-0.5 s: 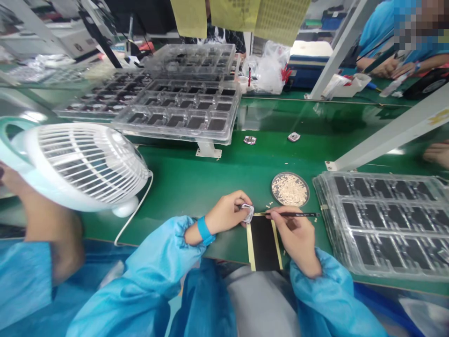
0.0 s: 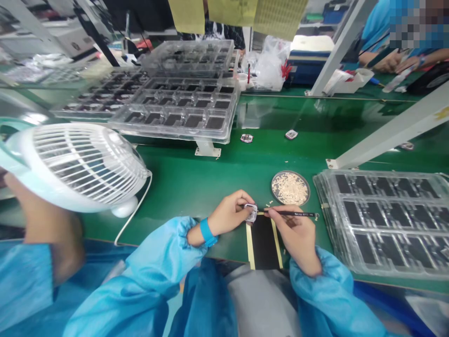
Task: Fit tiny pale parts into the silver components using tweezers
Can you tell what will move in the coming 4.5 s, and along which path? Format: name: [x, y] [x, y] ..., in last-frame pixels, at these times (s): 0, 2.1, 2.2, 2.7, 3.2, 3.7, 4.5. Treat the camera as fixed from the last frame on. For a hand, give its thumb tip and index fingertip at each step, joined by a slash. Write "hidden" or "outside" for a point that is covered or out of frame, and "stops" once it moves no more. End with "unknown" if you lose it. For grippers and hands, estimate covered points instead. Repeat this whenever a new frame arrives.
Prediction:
black tweezers: [289, 213] hidden outside [301, 219] [309, 221] [292, 219] [291, 216]
small silver-purple casing: [250, 212] [249, 204] [248, 203] [247, 205] [263, 222] [266, 217] [268, 218]
small circuit board: hidden [291, 219] [291, 219] [286, 217] [282, 221] [266, 218] [268, 219]
left hand: [255, 209]/[253, 205] [255, 202]/[250, 195] [254, 202]/[251, 194] [259, 209]/[253, 200] [260, 211]/[266, 212] [266, 227]/[269, 207] [270, 226]/[270, 208]

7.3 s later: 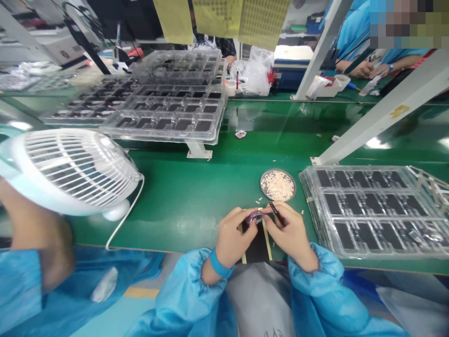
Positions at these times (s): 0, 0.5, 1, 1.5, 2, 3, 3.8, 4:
black tweezers: [277, 215] [275, 220] [273, 216] [302, 208] [286, 213] [267, 205] stops
small silver-purple casing: [255, 217] [253, 218] [255, 215] [235, 132] [225, 143] hidden hidden hidden
small silver-purple casing: [241, 134] [241, 134] [241, 134] [246, 154] [252, 176] [227, 210] stops
small circuit board: [256, 218] [254, 220] [257, 217] [235, 132] [225, 143] hidden hidden hidden
left hand: [253, 220]/[260, 210] [254, 221]/[261, 213] [253, 216]/[261, 210] [240, 138]/[234, 133] [256, 183]/[254, 173] [237, 209]/[244, 207] stops
right hand: [267, 216]/[262, 212] [262, 220]/[261, 218] [265, 216]/[265, 217] [293, 206]/[283, 205] [271, 216]/[270, 216] [253, 207]/[254, 206] [249, 207]/[250, 206] [252, 206]/[254, 206]

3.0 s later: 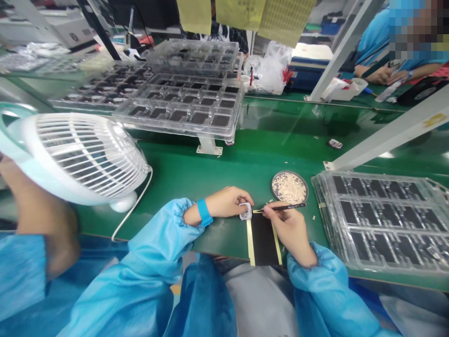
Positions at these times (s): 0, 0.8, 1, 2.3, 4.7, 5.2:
black tweezers: [281, 208] [278, 207] [280, 207] [278, 222] hidden hidden
small silver-purple casing: [246, 211] [243, 211] [243, 211] [243, 210] hidden [260, 189]
right hand: [266, 208]/[266, 207] [260, 209]/[261, 207] [265, 208]/[266, 208] [261, 215]/[258, 213] outside outside

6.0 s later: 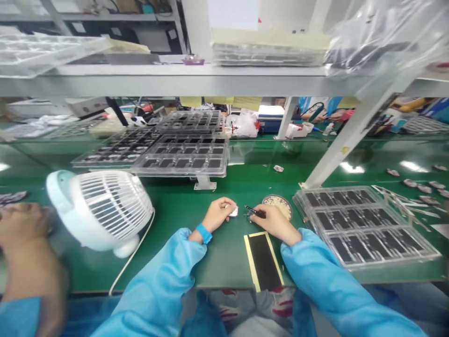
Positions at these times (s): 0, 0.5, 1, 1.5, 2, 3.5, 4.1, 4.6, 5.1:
black tweezers: [260, 213] [264, 215] [271, 212] [265, 214] [266, 213] [267, 215] [279, 211] [275, 216] [275, 214]
small silver-purple casing: [233, 211] [247, 233] [247, 220] [249, 217] [250, 217] [251, 218] [251, 215] [246, 209] [246, 209]
left hand: [238, 205]/[235, 207] [254, 218]/[252, 227] [246, 210]/[251, 214] [252, 223]/[253, 210] [253, 222]/[252, 210] [247, 219]/[252, 212] [252, 215]/[248, 214] [246, 209]/[241, 211] [246, 210]/[241, 211]
right hand: [251, 216]/[251, 216] [255, 217]/[250, 211] [259, 215]/[261, 221] [256, 218]/[257, 224] [255, 216]/[258, 220] [254, 218]/[255, 217] [272, 209]/[265, 215] [264, 217]/[263, 214] [265, 213]/[263, 211]

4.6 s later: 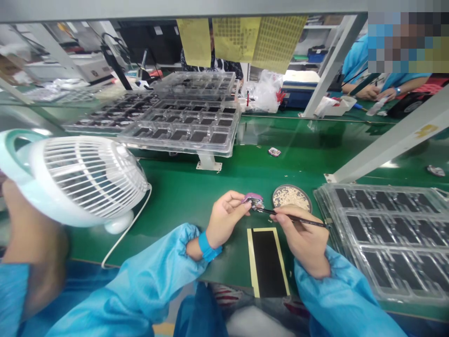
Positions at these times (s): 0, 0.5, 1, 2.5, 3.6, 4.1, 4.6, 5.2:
black tweezers: [293, 217] [293, 214] [294, 214] [287, 211] [284, 207] stops
small silver-purple casing: [253, 201] [253, 201] [252, 201] [246, 194] [248, 199] [248, 195] stops
small circuit board: [255, 205] [254, 206] [253, 205] [247, 197] [254, 205] [248, 197] stops
left hand: [253, 202]/[247, 203] [253, 203]/[247, 202] [253, 202]/[246, 202] [249, 198]/[245, 198] [249, 201]/[242, 200] [249, 198]/[247, 197] [249, 198]/[252, 195] [248, 199]/[250, 190]
right hand: [277, 216]/[275, 212] [279, 211]/[276, 207] [279, 211]/[276, 209] [279, 208]/[275, 205] [277, 203]/[270, 201] [279, 205]/[271, 205] [278, 205]/[270, 205] [279, 200]/[268, 202]

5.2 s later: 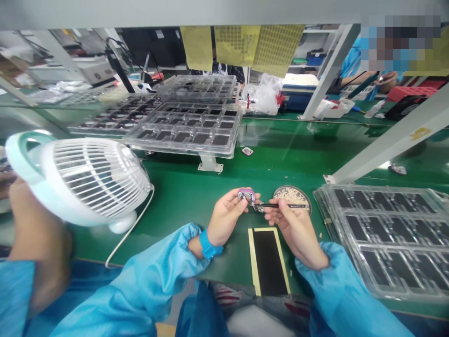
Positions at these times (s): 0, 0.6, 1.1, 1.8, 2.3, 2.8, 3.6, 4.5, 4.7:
black tweezers: [282, 205] [281, 205] [289, 217] [285, 209] [281, 209] [293, 211] [270, 219] [314, 229] [292, 230]
small silver-purple casing: [246, 196] [249, 199] [250, 199] [258, 210] [257, 208] [257, 215] [253, 213] [253, 151] [253, 151]
small silver-purple casing: [247, 151] [247, 151] [247, 151] [247, 151] [247, 151] [247, 151] hidden hidden [255, 194]
small circuit board: [246, 198] [251, 202] [250, 199] [257, 212] [257, 210] [255, 212] [253, 214] [253, 151] [253, 151]
left hand: [249, 199]/[251, 191] [251, 202]/[253, 194] [253, 201]/[252, 192] [265, 218]/[265, 207] [259, 215]/[263, 207] [256, 218]/[267, 212] [255, 217]/[262, 208] [252, 155]/[248, 153] [258, 183]/[253, 186]
right hand: [279, 200]/[269, 202] [281, 198]/[270, 203] [296, 213]/[282, 221] [262, 214]/[267, 215] [262, 212]/[264, 210] [272, 209]/[271, 208] [268, 217]/[267, 219] [296, 231]/[296, 233] [273, 233]/[275, 231]

